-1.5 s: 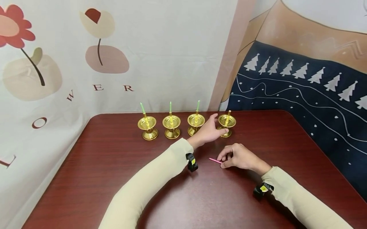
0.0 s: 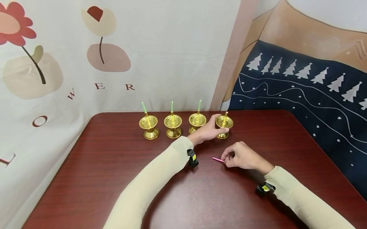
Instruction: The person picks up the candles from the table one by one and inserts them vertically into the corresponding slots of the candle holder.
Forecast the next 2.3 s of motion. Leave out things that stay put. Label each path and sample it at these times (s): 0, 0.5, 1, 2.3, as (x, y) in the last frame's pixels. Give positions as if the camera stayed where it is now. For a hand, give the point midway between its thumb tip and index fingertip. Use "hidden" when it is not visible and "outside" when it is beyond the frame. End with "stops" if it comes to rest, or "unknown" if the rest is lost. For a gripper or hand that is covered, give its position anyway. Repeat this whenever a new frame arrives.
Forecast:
thin pink candle: (218, 160) (230, 141) (233, 111) (229, 107)
right hand: (220, 162) (229, 145) (227, 115) (224, 110)

